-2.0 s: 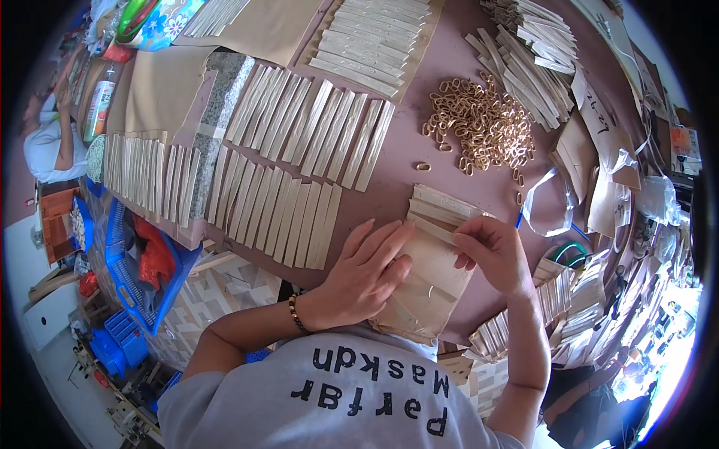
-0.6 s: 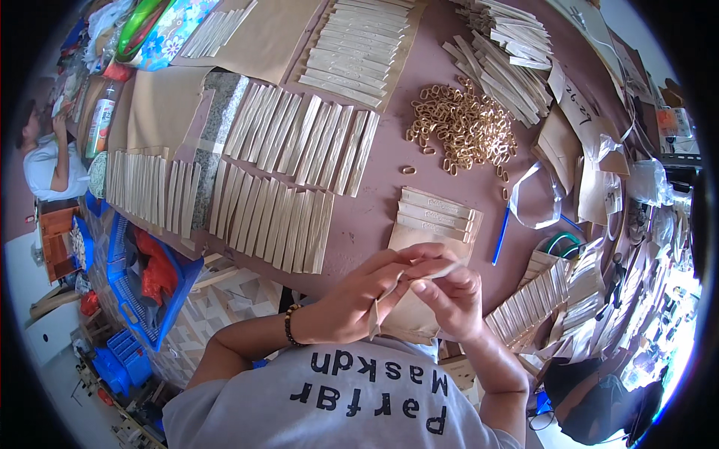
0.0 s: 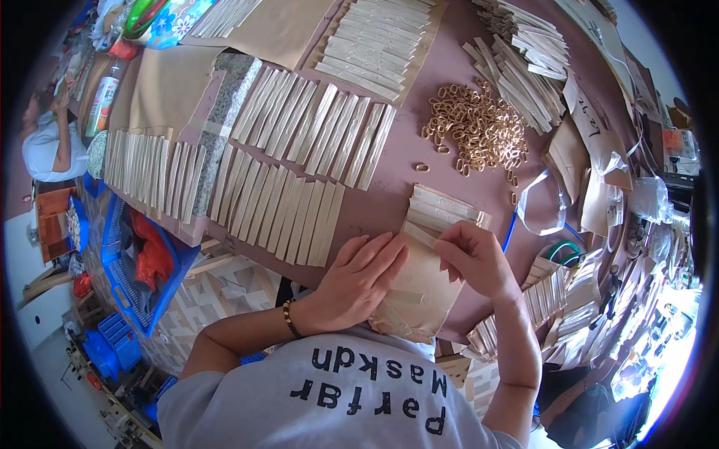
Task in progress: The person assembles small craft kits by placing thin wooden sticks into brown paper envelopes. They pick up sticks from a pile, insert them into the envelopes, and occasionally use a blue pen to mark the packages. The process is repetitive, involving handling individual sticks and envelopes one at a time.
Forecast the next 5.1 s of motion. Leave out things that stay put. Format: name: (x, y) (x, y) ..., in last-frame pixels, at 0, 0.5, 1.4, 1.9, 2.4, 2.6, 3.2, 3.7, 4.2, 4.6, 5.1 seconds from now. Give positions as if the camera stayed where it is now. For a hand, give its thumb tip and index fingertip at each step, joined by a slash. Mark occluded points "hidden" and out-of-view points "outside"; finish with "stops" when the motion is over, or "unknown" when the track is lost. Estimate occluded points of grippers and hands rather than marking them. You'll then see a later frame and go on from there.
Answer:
beige strip 3: hidden hidden hidden hidden (416, 274) (421, 277) (419, 247) (420, 247) (430, 247) stops
right hand: (440, 244)/(438, 248) (436, 238)/(437, 247) (461, 245)/(467, 246) (412, 293)/(418, 274) (396, 291)/(396, 278) (409, 291)/(407, 276) (441, 255)/(439, 256) (439, 250)/(438, 254) (456, 255)/(463, 255) (454, 260)/(463, 254) (414, 279)/(413, 273)

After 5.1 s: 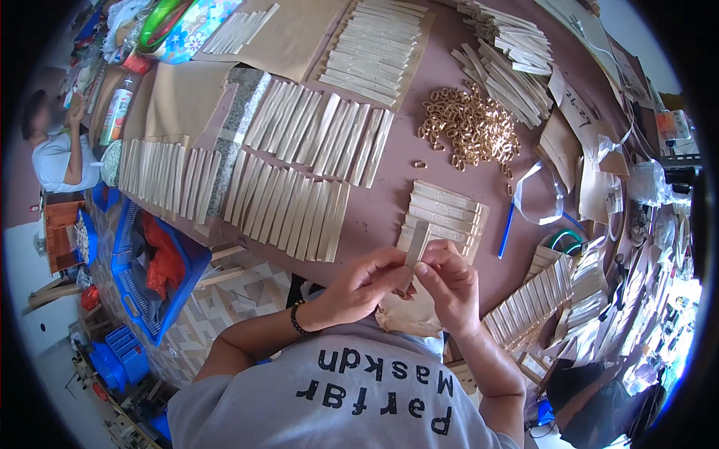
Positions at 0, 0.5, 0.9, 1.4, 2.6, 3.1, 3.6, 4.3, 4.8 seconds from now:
beige strip 4: (416, 249) (436, 237) (441, 254) (422, 290) (424, 255) (428, 255) (428, 255) (431, 248) (431, 248)
beige strip 5: (418, 272) (418, 272) (418, 272) (418, 272) (418, 272) (418, 272) (418, 272) (437, 266) (408, 259)
left hand: (408, 273)/(416, 268) (409, 271)/(411, 262) (411, 276)/(412, 268) (375, 311)/(373, 306) (387, 301)/(384, 292) (390, 298)/(386, 287) (390, 296)/(383, 286) (406, 316)/(418, 272) (389, 307)/(397, 278)
right hand: (419, 270)/(417, 264) (411, 281)/(416, 273) (416, 277)/(425, 263) (463, 286)/(462, 282) (449, 263)/(448, 265) (457, 261)/(459, 260) (455, 261)/(466, 261) (444, 283)/(434, 274) (429, 264)/(431, 272)

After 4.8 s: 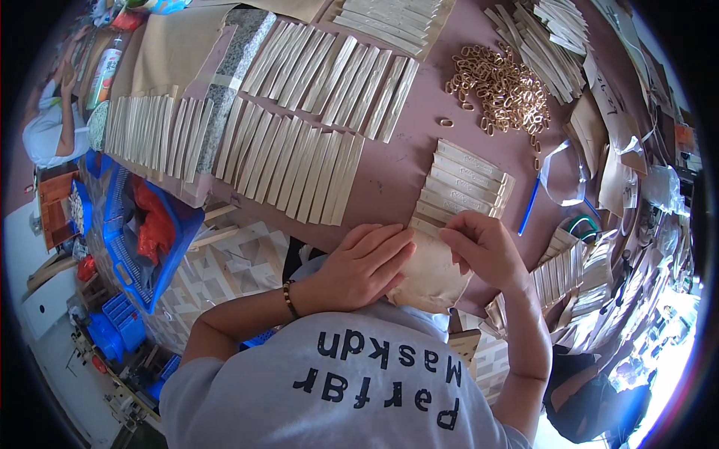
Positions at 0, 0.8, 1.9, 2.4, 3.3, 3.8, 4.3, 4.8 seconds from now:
beige strip 5: (427, 228) (432, 228) (456, 224) hidden hidden hidden hidden hidden
beige strip 6: hidden hidden hidden hidden outside outside (436, 88) (484, 198)
beige strip 7: hidden hidden hidden hidden outside (365, 4) (442, 100) (496, 211)
left hand: (399, 278)/(410, 246) (398, 278)/(406, 249) (406, 268)/(422, 234) (352, 148)/(336, 88) outside (436, 199)/(451, 179) (429, 263)/(463, 236) (440, 125)/(441, 111)
right hand: (445, 233)/(446, 242) (453, 235)/(454, 240) (490, 231)/(496, 232) (437, 237)/(455, 193) (449, 215)/(458, 184) (437, 199)/(422, 115) (427, 247)/(434, 183) (467, 224)/(464, 202)

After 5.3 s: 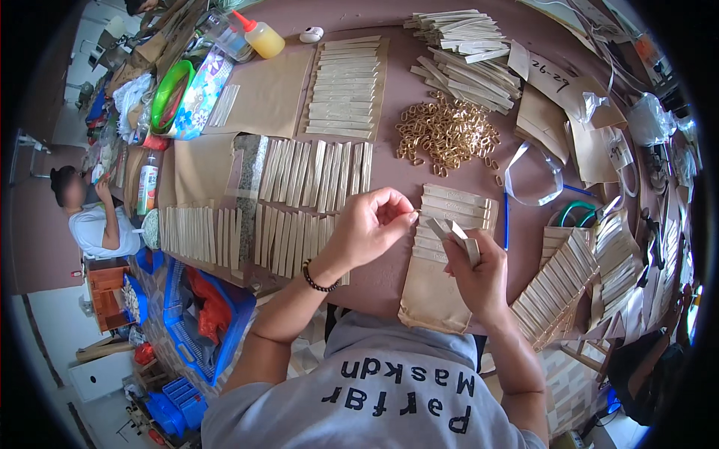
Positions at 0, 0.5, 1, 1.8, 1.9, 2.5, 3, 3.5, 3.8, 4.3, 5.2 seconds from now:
beige strip 6: (439, 230) (430, 253) (427, 253) (428, 265) (428, 264) (437, 248) (433, 277) (423, 265) (424, 265) (430, 266) (427, 270)
beige strip 7: (458, 235) (452, 259) (452, 258) (452, 262) (453, 262) (480, 264) (477, 282) (468, 258) (470, 259) (478, 261) (491, 250)
beige strip 8: (471, 248) (455, 262) (456, 260) (454, 264) (455, 264) (484, 261) (481, 281) (474, 258) (475, 260) (483, 261) (497, 253)
small gold oval ring 1: (417, 211) (419, 233) (418, 237) (422, 261) (423, 261) (410, 256) hidden hidden hidden hidden hidden
left hand: (413, 218)/(408, 216) (413, 241)/(410, 235) (413, 250)/(409, 247) (414, 272)/(411, 262) (414, 270)/(411, 263) (409, 258)/(401, 244) (433, 294)/(435, 276) (418, 310)/(416, 284) (418, 309)/(416, 284) (417, 310)/(416, 285) (415, 232)/(413, 216)
right hand: (448, 247)/(450, 242) (441, 259)/(444, 250) (436, 259)/(440, 253) (434, 265)/(442, 258) (436, 265)/(443, 258) (459, 257)/(453, 252) (450, 276)/(447, 273) (451, 269)/(454, 271) (453, 271)/(457, 274) (461, 272)/(463, 273) (479, 251)/(472, 243)

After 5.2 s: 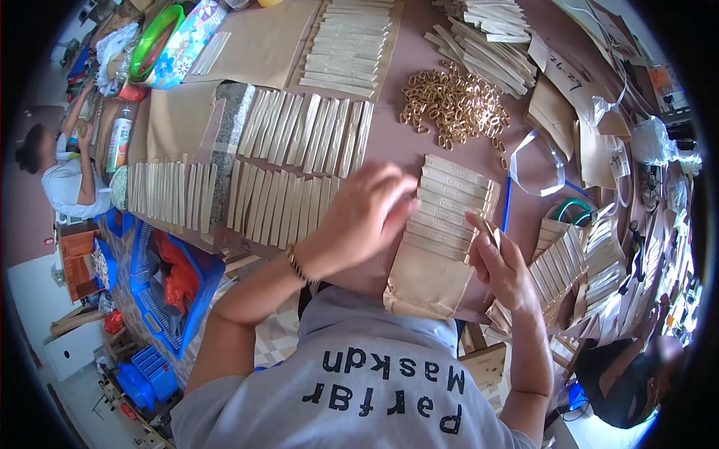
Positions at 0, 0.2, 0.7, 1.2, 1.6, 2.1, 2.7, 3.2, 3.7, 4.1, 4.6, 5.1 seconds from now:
beige strip 7: (489, 233) (481, 220) (460, 238) (426, 226) (429, 223) (431, 218) (430, 224) (430, 221) (426, 217) (431, 222) stops
beige strip 8: (495, 238) (485, 223) (461, 242) (473, 244) (474, 255) (446, 262) (456, 236) (451, 233) stops
small gold oval ring 2: hidden hidden (458, 204) (424, 209) (414, 202) (412, 205) (423, 210) (424, 214) (419, 206) (425, 215) stops
left hand: (411, 205)/(412, 187) (422, 131)/(417, 123) (451, 207)/(443, 201) (418, 215)/(412, 208) (410, 208)/(403, 205) (405, 214)/(401, 207) (412, 219)/(415, 217) (415, 224)/(415, 220) (413, 219)/(415, 215) (415, 222)/(415, 218) (418, 227)/(416, 223) (413, 223)/(416, 218)
right hand: (479, 234)/(467, 223) (484, 214)/(449, 214) (451, 223)/(419, 217) (440, 240)/(428, 221) (444, 234)/(444, 218) (442, 240)/(449, 217) (436, 241)/(440, 224) (439, 241)/(443, 224) (438, 242)/(441, 226) (437, 240)/(442, 226) (434, 235)/(443, 227) (432, 236)/(439, 226)

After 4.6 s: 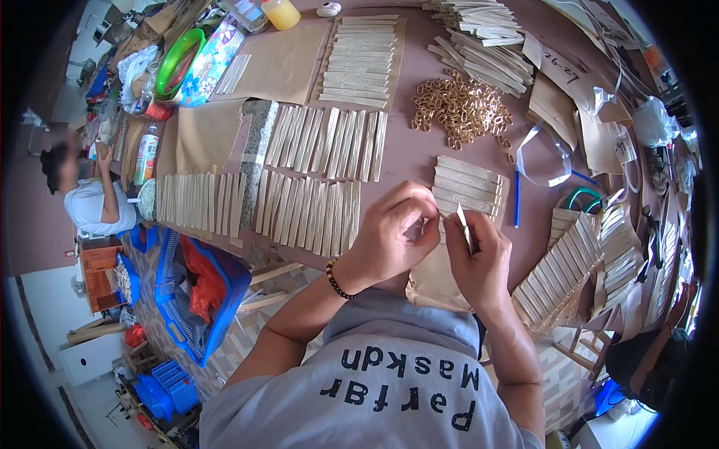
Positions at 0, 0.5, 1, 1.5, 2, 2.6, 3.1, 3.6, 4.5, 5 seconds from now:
beige strip 7: (445, 217) (444, 217) (441, 216) (441, 219) (446, 224) (446, 235) (447, 236) (457, 212) (482, 227) (440, 251)
beige strip 8: (464, 223) (462, 225) (460, 229) (459, 230) (464, 226) (464, 232) (467, 234) (516, 243) (498, 243) (476, 239)
small gold oval ring 2: (438, 210) (438, 211) (432, 208) (433, 211) (437, 223) (436, 236) (438, 236) (422, 215) hidden hidden
left hand: (433, 221)/(431, 215) (429, 218)/(430, 211) (421, 218)/(423, 213) (423, 220)/(425, 215) (428, 230)/(426, 228) (428, 240)/(427, 220) (430, 242)/(427, 226) (418, 218)/(402, 206) (450, 264)/(452, 250) (419, 298)/(422, 272)
right hand: (449, 228)/(457, 220) (447, 229)/(453, 219) (442, 231)/(445, 216) (442, 232)/(446, 218) (450, 233)/(457, 222) (448, 243)/(448, 231) (449, 242)/(449, 237) (506, 235)/(492, 232) (480, 233)/(478, 226) (459, 256)/(461, 259)

